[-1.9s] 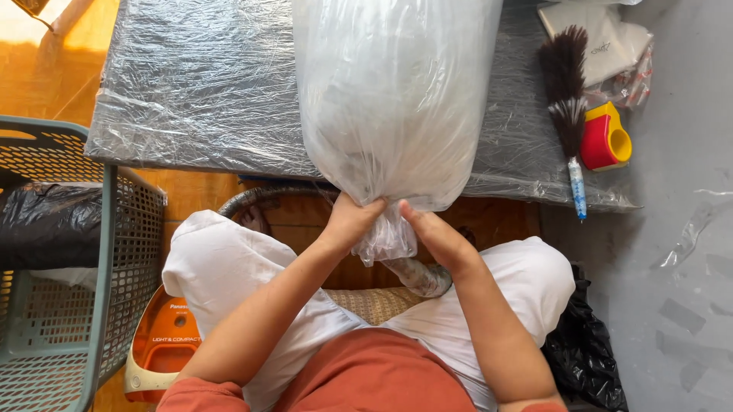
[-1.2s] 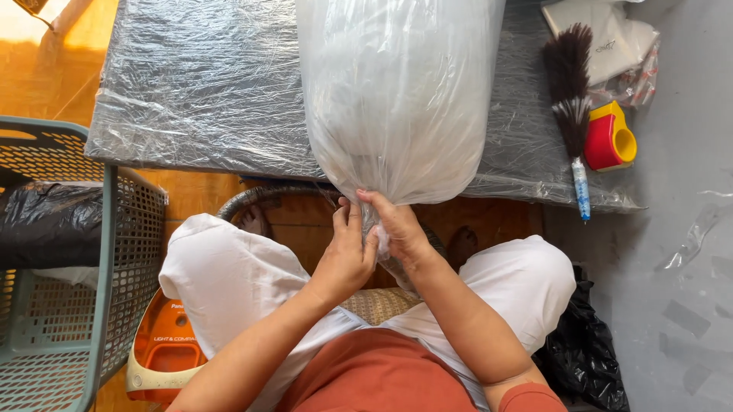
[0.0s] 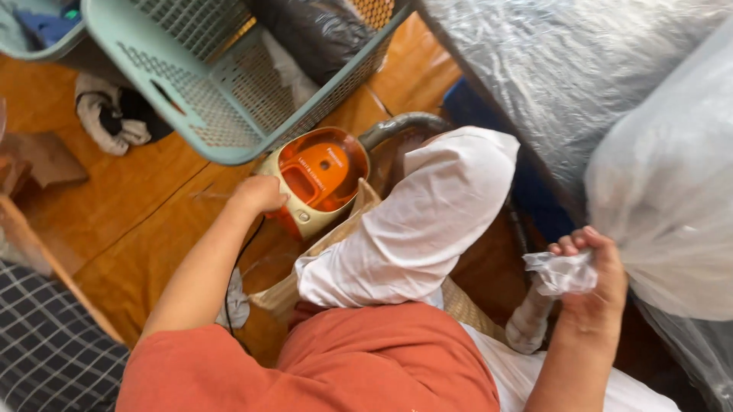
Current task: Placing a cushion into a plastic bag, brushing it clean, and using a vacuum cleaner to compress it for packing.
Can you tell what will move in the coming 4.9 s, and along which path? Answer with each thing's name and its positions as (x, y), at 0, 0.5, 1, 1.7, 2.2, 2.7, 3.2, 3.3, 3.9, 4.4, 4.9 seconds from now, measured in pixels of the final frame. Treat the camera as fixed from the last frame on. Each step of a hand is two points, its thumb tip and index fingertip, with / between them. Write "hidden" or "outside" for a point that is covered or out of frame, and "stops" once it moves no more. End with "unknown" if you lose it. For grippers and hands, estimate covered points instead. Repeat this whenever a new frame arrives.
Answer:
white cushion in clear plastic bag: (681, 195) (685, 190) outside outside outside outside outside outside outside (732, 167) outside
left hand: (287, 196)/(273, 196) (302, 211)/(281, 202) (306, 197)/(280, 198) (727, 150)/(658, 104) (714, 149)/(656, 109) (708, 148)/(652, 110) (681, 152)/(645, 109) (682, 152)/(643, 109) (673, 142)/(648, 115) (700, 146)/outside (684, 236)/(732, 187)
right hand: (589, 233)/(592, 237) (584, 228)/(585, 232) (564, 228)/(559, 229) (565, 225)/(555, 240) (566, 225)/(557, 241) (564, 223)/(556, 240) (550, 227)/(545, 229) (549, 227)/(545, 230) (548, 227)/(543, 229) (549, 225)/(542, 231) (555, 224)/(544, 239)

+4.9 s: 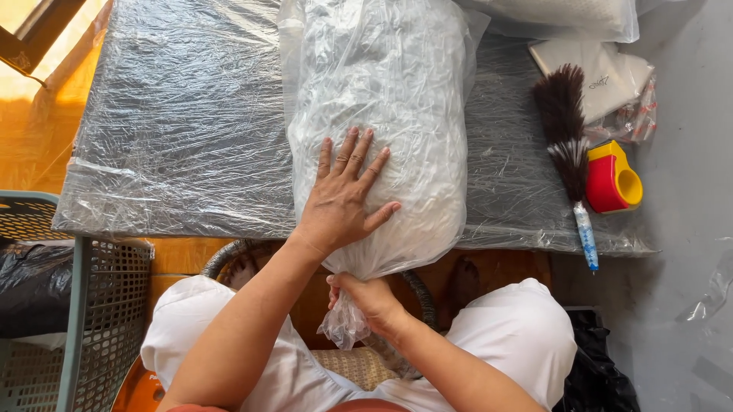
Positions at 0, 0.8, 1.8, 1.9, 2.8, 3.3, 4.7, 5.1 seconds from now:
white cushion in clear plastic bag: (381, 132) (378, 135) (378, 134) (378, 132) (377, 135) (376, 136) (375, 141) (373, 144)
gray vacuum hose with nozzle: (392, 356) (389, 355) (392, 355) (392, 353) (391, 355) (391, 355) (396, 360) (443, 317)
left hand: (400, 206)/(386, 149) (396, 204)/(384, 152) (395, 205)/(383, 154) (395, 205)/(383, 154) (393, 206)/(382, 155) (392, 206)/(381, 156) (291, 41)/(286, 86) (302, 21)/(282, 7)
right hand: (333, 279)/(338, 298) (331, 278)/(336, 294) (332, 276)/(338, 292) (332, 276)/(338, 292) (334, 277)/(338, 292) (332, 277)/(338, 292) (335, 288)/(333, 295) (330, 297)/(329, 302)

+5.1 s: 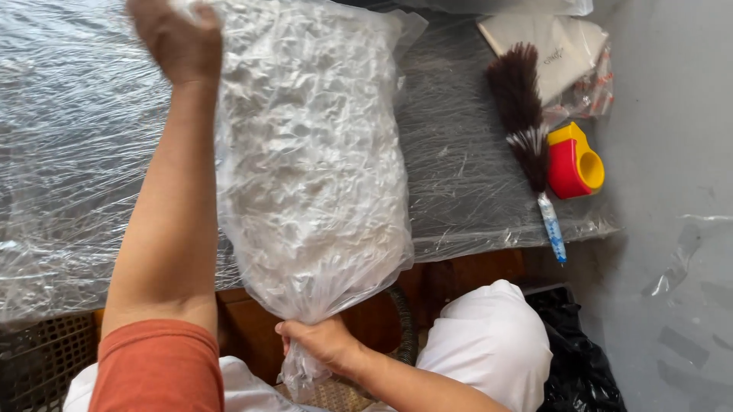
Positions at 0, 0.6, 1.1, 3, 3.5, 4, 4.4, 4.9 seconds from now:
white cushion in clear plastic bag: (312, 154) (287, 141) (294, 137) hidden hidden (302, 172) (316, 163) (305, 178)
gray vacuum hose with nozzle: (405, 332) (408, 327) (414, 324) hidden hidden (411, 330) (401, 333) (358, 391)
left hand: (208, 19)/(178, 5) (384, 120)/(382, 104) (404, 100)/(412, 96) unknown
right hand: (284, 329)/(284, 335) (272, 335)/(273, 339) (271, 326)/(268, 324) unknown

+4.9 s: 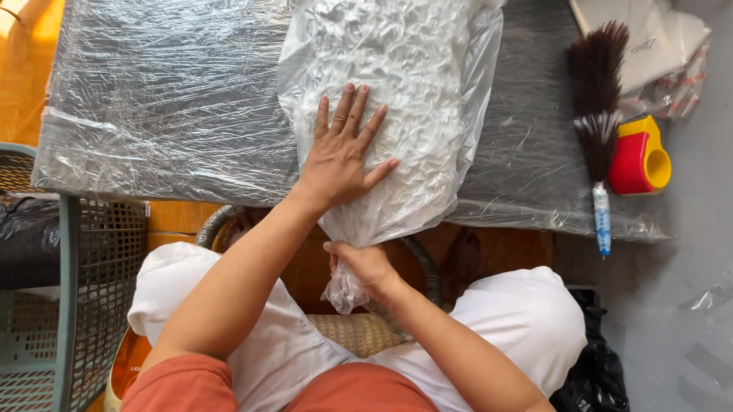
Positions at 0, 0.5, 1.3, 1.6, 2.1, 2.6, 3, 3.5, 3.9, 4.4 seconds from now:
white cushion in clear plastic bag: (387, 103) (390, 99) (392, 94) stops

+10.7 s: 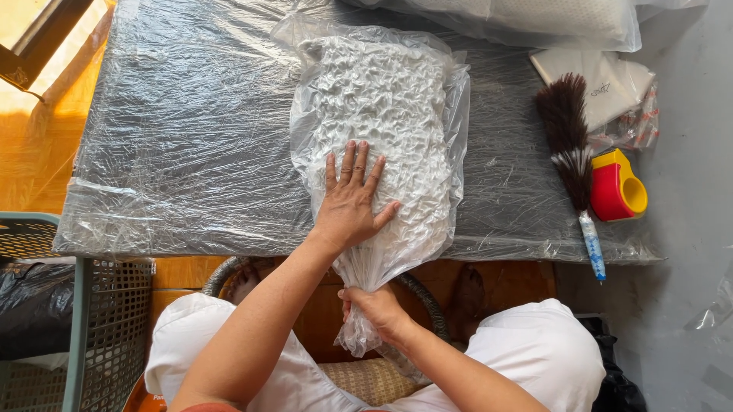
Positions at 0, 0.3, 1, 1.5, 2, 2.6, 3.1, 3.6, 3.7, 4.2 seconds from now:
gray vacuum hose with nozzle: (401, 360) (402, 361) (404, 361) (405, 362) (406, 362) (407, 363) (449, 323) (457, 320) stops
left hand: (398, 204)/(378, 154) (398, 204)/(379, 155) (326, 143)/(297, 132) (294, 151)/(288, 165) (300, 162)/(288, 153) (291, 102)/(290, 103) (287, 43)/(289, 52) (311, 31)/(310, 9) (374, 37)/(393, 37) (473, 125)/(481, 102)
right hand: (345, 294)/(344, 299) (346, 294)/(345, 297) (346, 295)/(343, 302) (347, 295)/(345, 302) (345, 293)/(354, 300) (346, 298)/(345, 304) (346, 308)/(344, 307) (346, 311)/(344, 303) (346, 311)/(345, 307) (345, 303)/(345, 306)

